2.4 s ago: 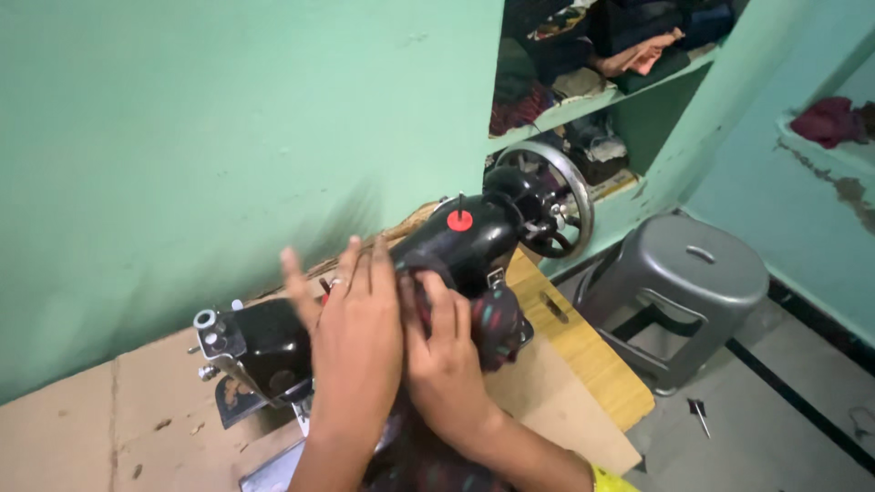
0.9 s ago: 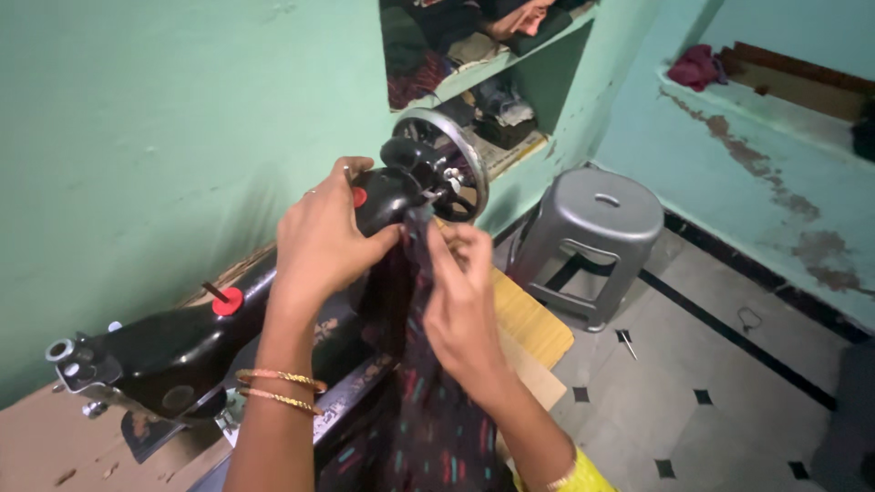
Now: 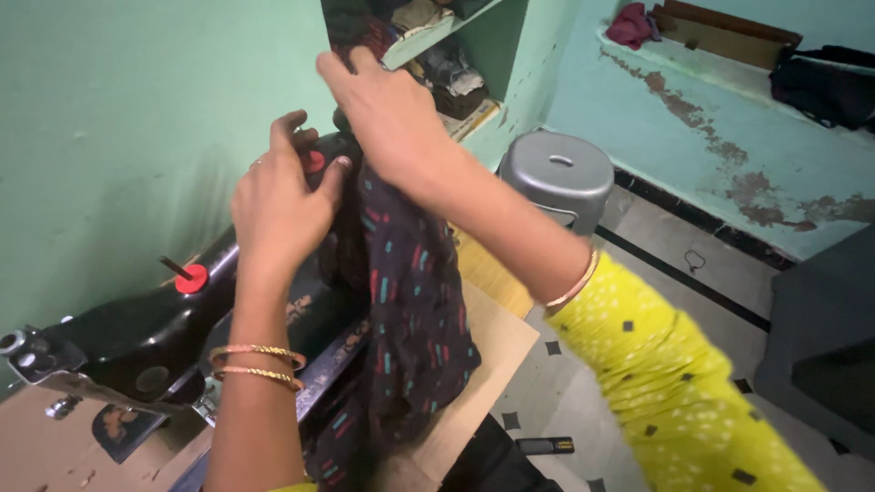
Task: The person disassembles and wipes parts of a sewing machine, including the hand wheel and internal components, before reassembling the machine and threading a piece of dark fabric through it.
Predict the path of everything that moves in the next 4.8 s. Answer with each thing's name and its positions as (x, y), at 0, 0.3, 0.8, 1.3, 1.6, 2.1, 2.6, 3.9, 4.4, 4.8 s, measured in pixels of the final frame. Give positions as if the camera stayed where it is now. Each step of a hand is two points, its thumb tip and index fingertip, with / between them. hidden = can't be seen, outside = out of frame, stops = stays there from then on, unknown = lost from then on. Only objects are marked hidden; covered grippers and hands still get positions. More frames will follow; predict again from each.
dark cloth with red and teal dashes: (407, 307) (414, 302) (411, 296) (415, 310) (415, 318) (412, 330) (409, 325) (416, 330) (413, 349) (408, 362)
left hand: (343, 163)/(298, 118) (347, 165)/(301, 118) (347, 163)/(309, 120) (360, 174)/(269, 117) (354, 183)/(271, 150) (359, 197)/(261, 125) (361, 210)/(252, 130) (347, 197)/(267, 176) (320, 215)/(279, 177) (350, 355)/(316, 321)
right hand: (360, 116)/(352, 101) (386, 144)/(375, 131) (383, 142)/(373, 126) (363, 148)/(354, 129) (360, 154)/(367, 144) (339, 143)/(347, 136) (354, 147)/(354, 144) (384, 203)/(367, 176) (409, 218)/(408, 215) (376, 300)/(390, 281)

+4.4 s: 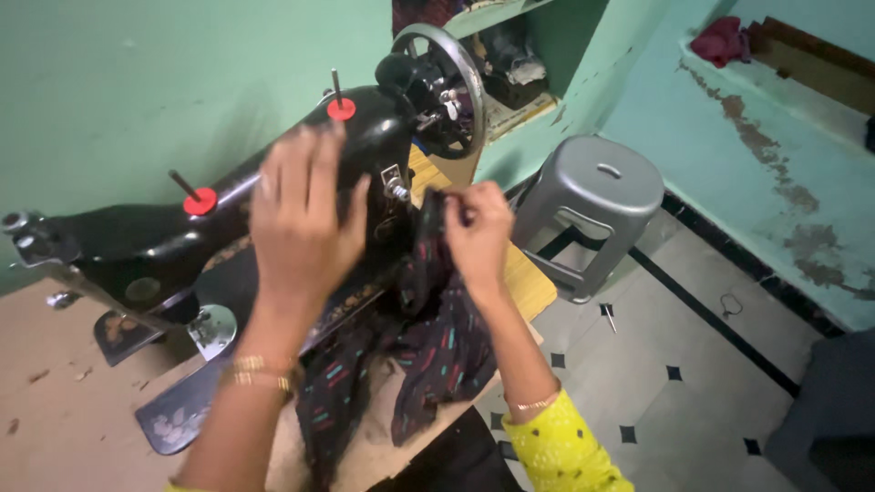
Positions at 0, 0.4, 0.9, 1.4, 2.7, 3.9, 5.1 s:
dark cloth with red and teal dashes: (417, 335) (408, 345) (394, 347) (405, 343) (392, 318) (374, 341) (87, 454)
left hand: (362, 178)/(330, 130) (355, 323)/(331, 281) (336, 343)/(312, 310) (286, 387)/(288, 346) (267, 395)/(253, 391) (226, 372)/(163, 328) outside
right hand: (447, 204)/(448, 200) (393, 277)/(412, 261) (403, 307)/(375, 278) (402, 316)/(374, 287) (314, 299)/(276, 287) (319, 314)/(275, 301) (58, 367)/(24, 355)

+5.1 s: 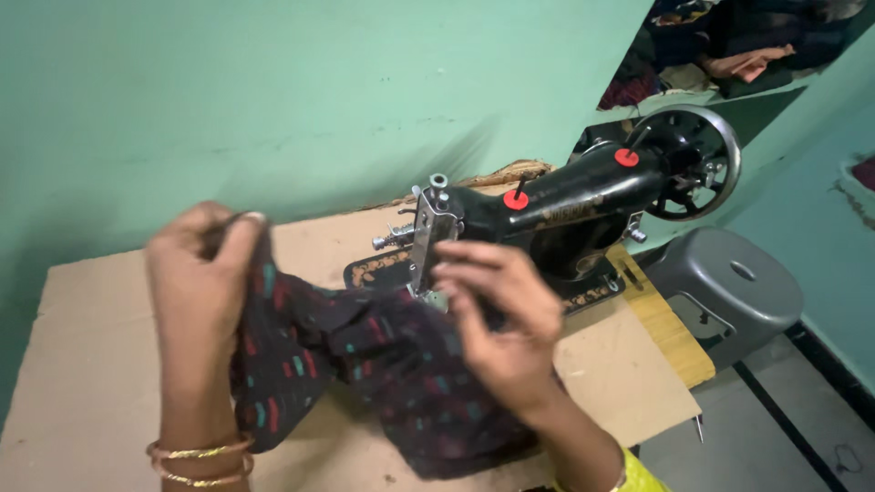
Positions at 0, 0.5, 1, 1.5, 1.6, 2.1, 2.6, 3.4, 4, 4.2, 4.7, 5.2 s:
dark cloth with red and teal dashes: (376, 355) (428, 356) (430, 352) (422, 343) (421, 343) (401, 339) (423, 356) (413, 352) (426, 360) (427, 356) stops
left hand: (261, 213)/(256, 236) (399, 208)/(368, 178) (392, 207)/(390, 201) (388, 213)/(392, 197) (387, 213)/(391, 197) (291, 223)/(286, 217) (385, 244)/(397, 220) (370, 230)/(378, 218) (379, 243)/(377, 221) (384, 239)/(378, 228) (379, 243)/(375, 232) (360, 246)/(365, 237)
right hand: (448, 279)/(444, 263) (462, 186)/(454, 181) (462, 191)/(454, 185) stops

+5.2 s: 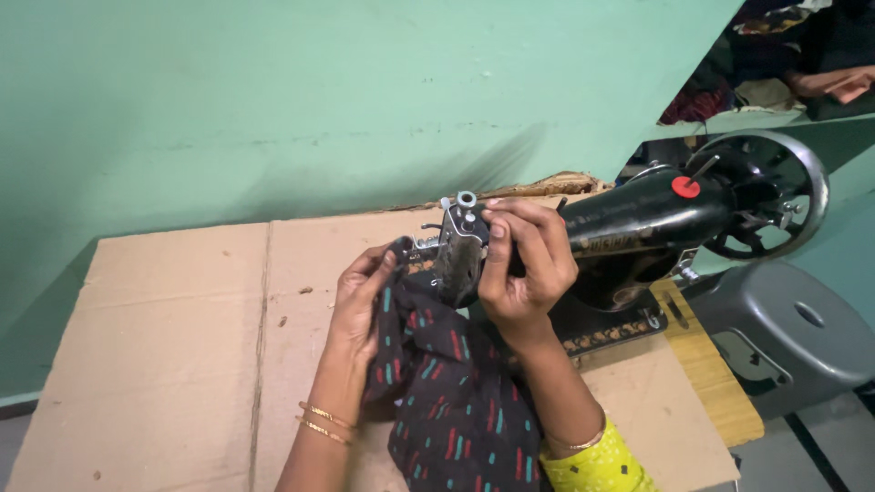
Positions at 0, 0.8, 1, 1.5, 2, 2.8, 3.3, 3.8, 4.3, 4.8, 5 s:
dark cloth with red and teal dashes: (444, 376) (447, 374) (447, 385) (459, 400) (462, 410) (462, 413) (463, 427) (464, 409) (474, 429) (432, 439) (468, 442)
left hand: (391, 256)/(398, 246) (398, 248)/(397, 244) (399, 264)/(396, 246) (406, 289)/(393, 265) (433, 304)/(436, 285) (434, 293)/(429, 270) (399, 336)/(391, 322) (444, 309)/(433, 300) (433, 349)/(422, 339) (500, 488)/(483, 425) (530, 470)/(496, 366)
right hand: (501, 220)/(493, 212) (503, 218)/(495, 210) (503, 214)/(494, 209) (505, 211)/(496, 204) (505, 211)/(496, 204) (505, 214)/(493, 208) (500, 214)/(493, 209) (499, 216)/(490, 209) (547, 285)/(546, 280) outside/(496, 461) (532, 408)/(526, 395)

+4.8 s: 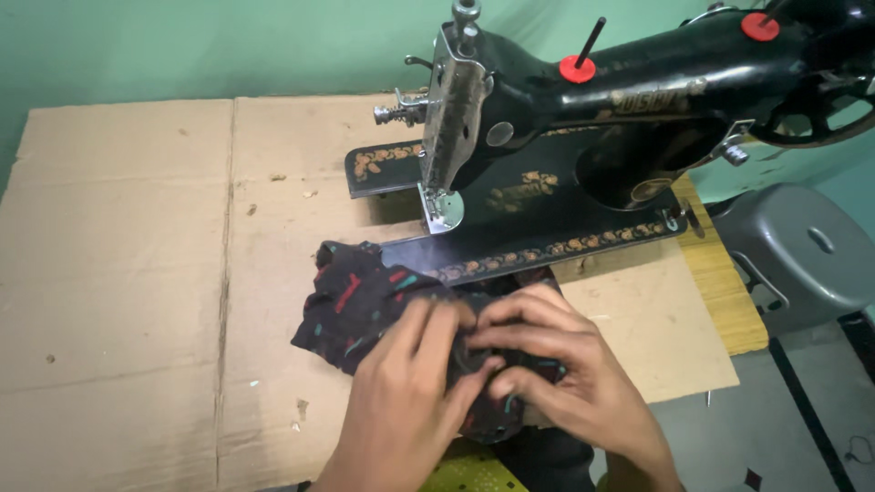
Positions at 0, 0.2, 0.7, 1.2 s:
dark cloth with red and teal dashes: (410, 321) (449, 324) (532, 325) (488, 327)
left hand: (482, 373)/(468, 307) (517, 352)/(487, 235) (527, 317)/(504, 259) (426, 194)/(420, 186)
right hand: (493, 389)/(480, 345) (525, 293)/(520, 279) (524, 175)/(516, 163) (469, 199)/(488, 186)

